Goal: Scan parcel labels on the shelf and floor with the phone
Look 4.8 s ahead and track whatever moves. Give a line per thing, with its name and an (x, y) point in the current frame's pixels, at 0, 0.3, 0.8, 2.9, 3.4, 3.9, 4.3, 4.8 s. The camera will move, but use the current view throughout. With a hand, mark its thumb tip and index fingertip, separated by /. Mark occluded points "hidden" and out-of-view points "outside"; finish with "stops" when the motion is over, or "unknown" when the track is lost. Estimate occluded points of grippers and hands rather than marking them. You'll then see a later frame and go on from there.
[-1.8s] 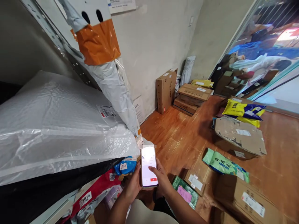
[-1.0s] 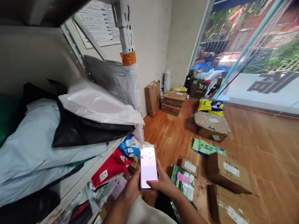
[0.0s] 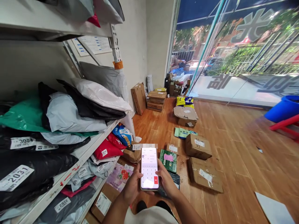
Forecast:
smartphone: (149, 168) (171, 178) (240, 220) (204, 165) (192, 156) (178, 145) (171, 153) (179, 164)
left hand: (143, 172)/(143, 158) (168, 186)/(160, 165) outside/(211, 193) (192, 182)/(188, 180) (181, 160)/(175, 154) (178, 160)/(174, 155) (175, 170)/(172, 164) (169, 193)/(164, 184)
right hand: (156, 173)/(150, 159) (181, 186)/(170, 166) outside/(232, 198) (207, 161)/(201, 164) (191, 154)/(190, 157) (177, 144)/(177, 144) (172, 155)/(170, 154) (178, 161)/(176, 162)

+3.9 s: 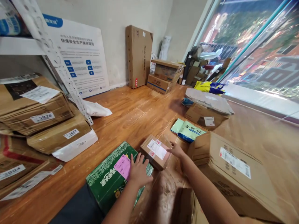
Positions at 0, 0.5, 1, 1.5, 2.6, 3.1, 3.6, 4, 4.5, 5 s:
smartphone: (169, 144) (144, 155) (146, 193) (128, 187) (127, 200) (126, 209) (128, 217) outside outside (132, 220)
left hand: (152, 177)/(149, 161) (127, 205)/(130, 182) outside unknown
right hand: (167, 142)/(168, 142) (143, 160)/(142, 155) (148, 184)/(143, 184) (134, 179)/(124, 182) (132, 204)/(127, 184) outside/(124, 193) (128, 212)/(127, 197) outside/(124, 205) outside/(124, 205) outside/(134, 194)

